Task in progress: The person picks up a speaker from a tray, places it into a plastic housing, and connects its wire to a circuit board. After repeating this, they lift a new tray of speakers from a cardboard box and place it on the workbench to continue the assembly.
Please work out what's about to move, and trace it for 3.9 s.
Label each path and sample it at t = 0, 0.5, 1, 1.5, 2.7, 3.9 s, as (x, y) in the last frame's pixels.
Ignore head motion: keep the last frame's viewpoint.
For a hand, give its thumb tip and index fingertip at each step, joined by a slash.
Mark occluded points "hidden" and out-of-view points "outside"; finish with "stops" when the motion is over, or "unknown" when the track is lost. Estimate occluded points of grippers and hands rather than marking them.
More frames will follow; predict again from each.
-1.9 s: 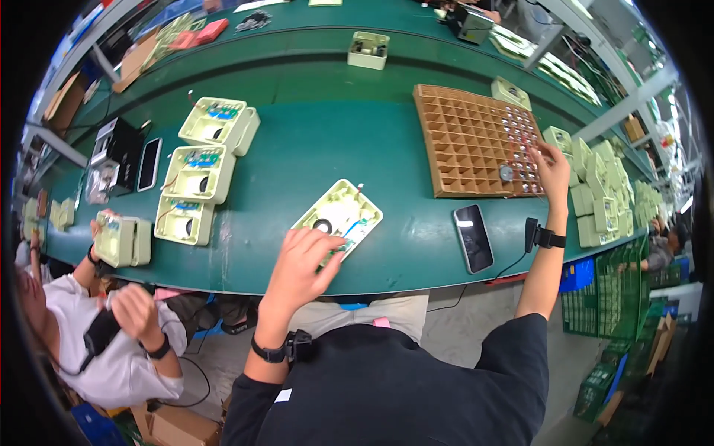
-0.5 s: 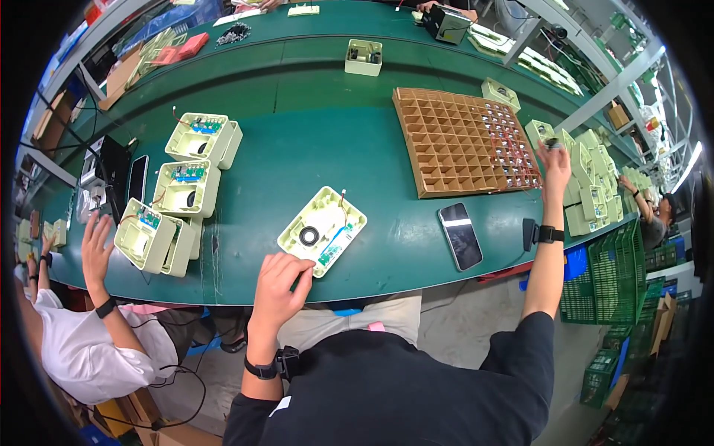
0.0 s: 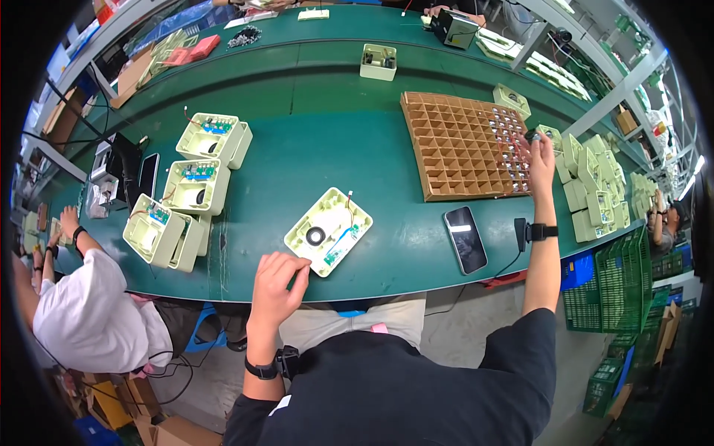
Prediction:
pale green plastic housing: (328, 231) (328, 231) (328, 231) (328, 231) (328, 231) (355, 263)
small round wired speaker: (532, 136) (528, 127) (564, 141) (602, 110) (363, 251) (385, 267)
left hand: (306, 268)/(307, 266) (314, 267)/(315, 263) (309, 266)/(310, 263) (304, 269)/(305, 264) (361, 267)/(359, 243) (341, 293)/(339, 238)
right hand: (551, 141)/(551, 134) (532, 133)/(529, 119) (556, 141)/(550, 132) (616, 126)/(596, 99) (366, 259)/(372, 250) (386, 266)/(395, 258)

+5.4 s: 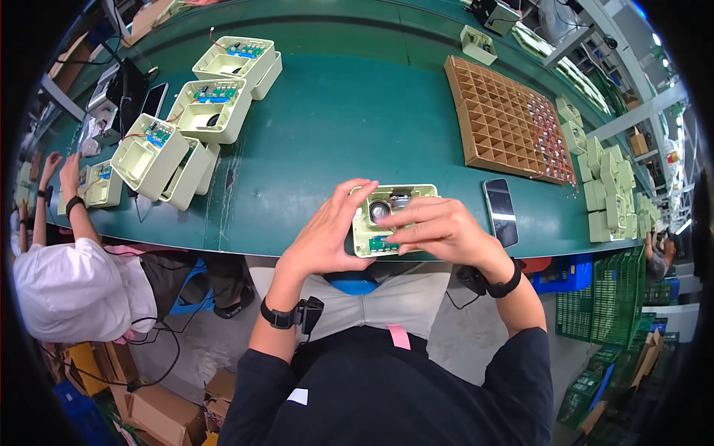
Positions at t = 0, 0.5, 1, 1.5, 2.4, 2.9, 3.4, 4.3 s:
left hand: (367, 257)/(374, 182) (369, 259)/(375, 186) (368, 259)/(377, 189) (357, 255)/(365, 185) (357, 257)/(362, 183) (356, 256)/(359, 183) (359, 257)/(361, 183) (354, 250)/(362, 180)
right hand: (401, 242)/(387, 223) (397, 232)/(391, 220) (405, 242)/(408, 238) (373, 241)/(378, 236) (407, 226)/(413, 214) (414, 203)/(422, 196) (409, 220)/(403, 210) (399, 221)/(396, 215)

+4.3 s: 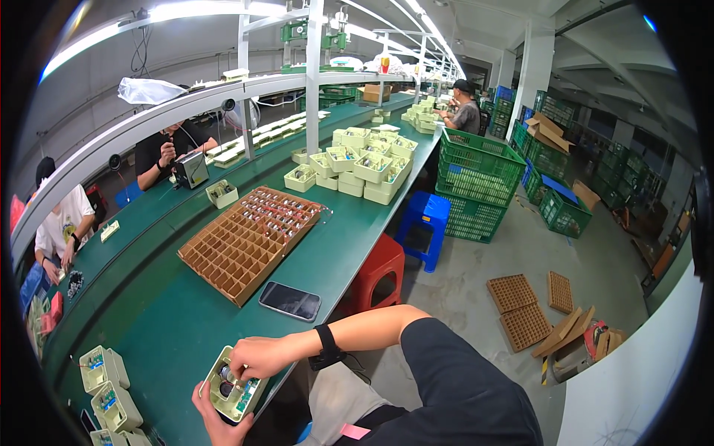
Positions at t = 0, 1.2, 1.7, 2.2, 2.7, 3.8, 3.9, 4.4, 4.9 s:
pale green plastic housing: (234, 384) (231, 379) (232, 381) (202, 386) hidden (209, 381) (216, 379) (220, 388) (153, 353)
right hand: (247, 381)/(243, 379) (244, 377)/(241, 377) (247, 382)/(246, 377) (262, 372)/(255, 370) (264, 373)/(259, 374) (268, 395)/(262, 387) (264, 397)/(259, 388) (250, 391)/(244, 385) (203, 353)/(193, 339)

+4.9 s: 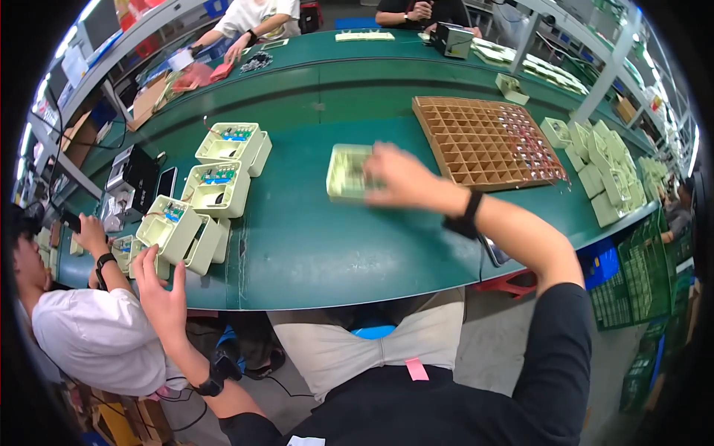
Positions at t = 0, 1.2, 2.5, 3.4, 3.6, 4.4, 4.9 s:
pale green plastic housing: (359, 174) (377, 98) stops
pale green plastic housing: (167, 227) (167, 227) (167, 227) (379, 274) (374, 274) stops
small round wired speaker: hidden (455, 198) (385, 298) (396, 269) (394, 270) (395, 264) (390, 263)
left hand: (176, 257)/(156, 239) (361, 278)/(361, 250) (377, 322)/(374, 282) (379, 318)/(374, 285) stops
right hand: (383, 202)/(385, 182) (503, 188)/(507, 215) (392, 298)/(395, 275) (403, 274)/(408, 264) (403, 273)/(404, 263) (406, 269)/(404, 261) (405, 273)/(394, 265)

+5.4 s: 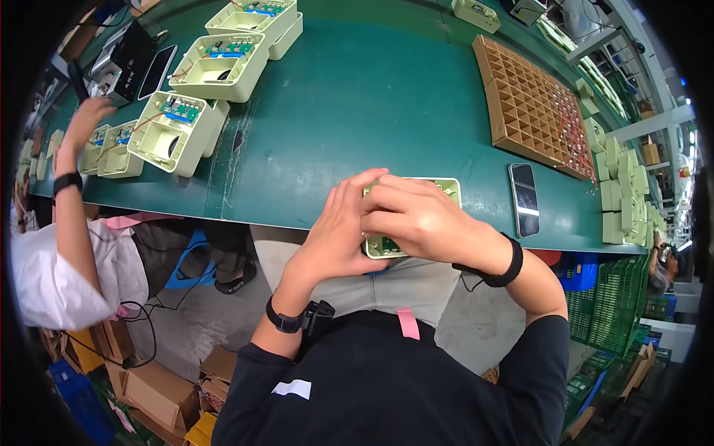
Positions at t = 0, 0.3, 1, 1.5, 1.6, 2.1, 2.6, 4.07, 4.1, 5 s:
pale green plastic housing: (411, 216) (409, 218) (410, 217) (412, 216) (413, 216) (411, 213) (412, 216) (408, 216) (407, 216) (471, 21)
small round wired speaker: (415, 198) (417, 195) (415, 198) (413, 200) (412, 202) (411, 199) (410, 196) (415, 193) (414, 194) (467, 11)
left hand: (386, 253)/(391, 202) (387, 254)/(391, 215) (384, 252)/(384, 216) (381, 254)/(386, 216) (380, 255)/(386, 216) (381, 253)/(381, 212) (383, 256)/(386, 219) (386, 256)/(391, 215) (386, 256)/(391, 215) (158, 166)/(138, 158)
right hand: (383, 228)/(374, 224) (419, 241)/(419, 235) (416, 248)/(416, 241) (409, 255)/(413, 244) (409, 254)/(412, 242) (400, 238)/(394, 224) (450, 222)/(451, 209) (431, 241)/(431, 233) (430, 240)/(431, 231) (559, 132)/(568, 138)

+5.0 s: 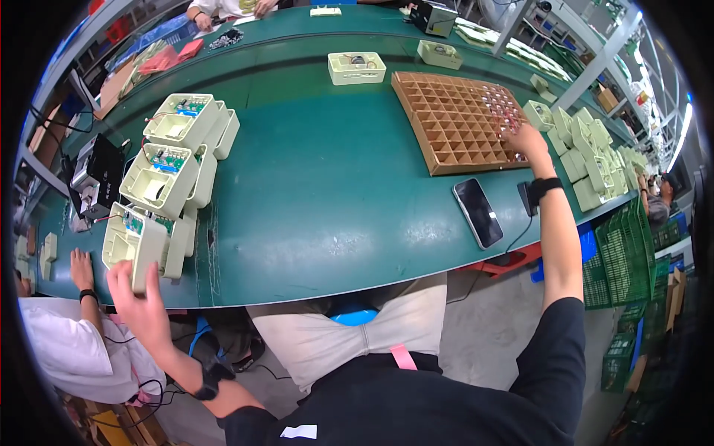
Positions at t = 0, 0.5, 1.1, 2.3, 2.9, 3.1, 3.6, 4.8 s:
pale green plastic housing: (134, 243) (330, 267) (339, 243) (356, 267) (356, 269) (354, 269) (359, 269) (360, 261)
small round wired speaker: hidden (508, 123) (374, 290) (368, 246) (364, 247) (361, 243) hidden hidden
left hand: (150, 272)/(132, 267) (308, 307)/(305, 284) (380, 306)/(369, 276) (368, 311)/(332, 236) (370, 311)/(335, 236) (368, 307)/(334, 233) (366, 304)/(336, 232) (351, 309)/(323, 241)
right hand: (498, 129)/(511, 130) (514, 111)/(512, 122) (418, 267)/(427, 292) (379, 247)/(377, 240) (376, 249)/(369, 244) (379, 257)/(366, 250) (369, 292)/(357, 290) (357, 297)/(360, 290)

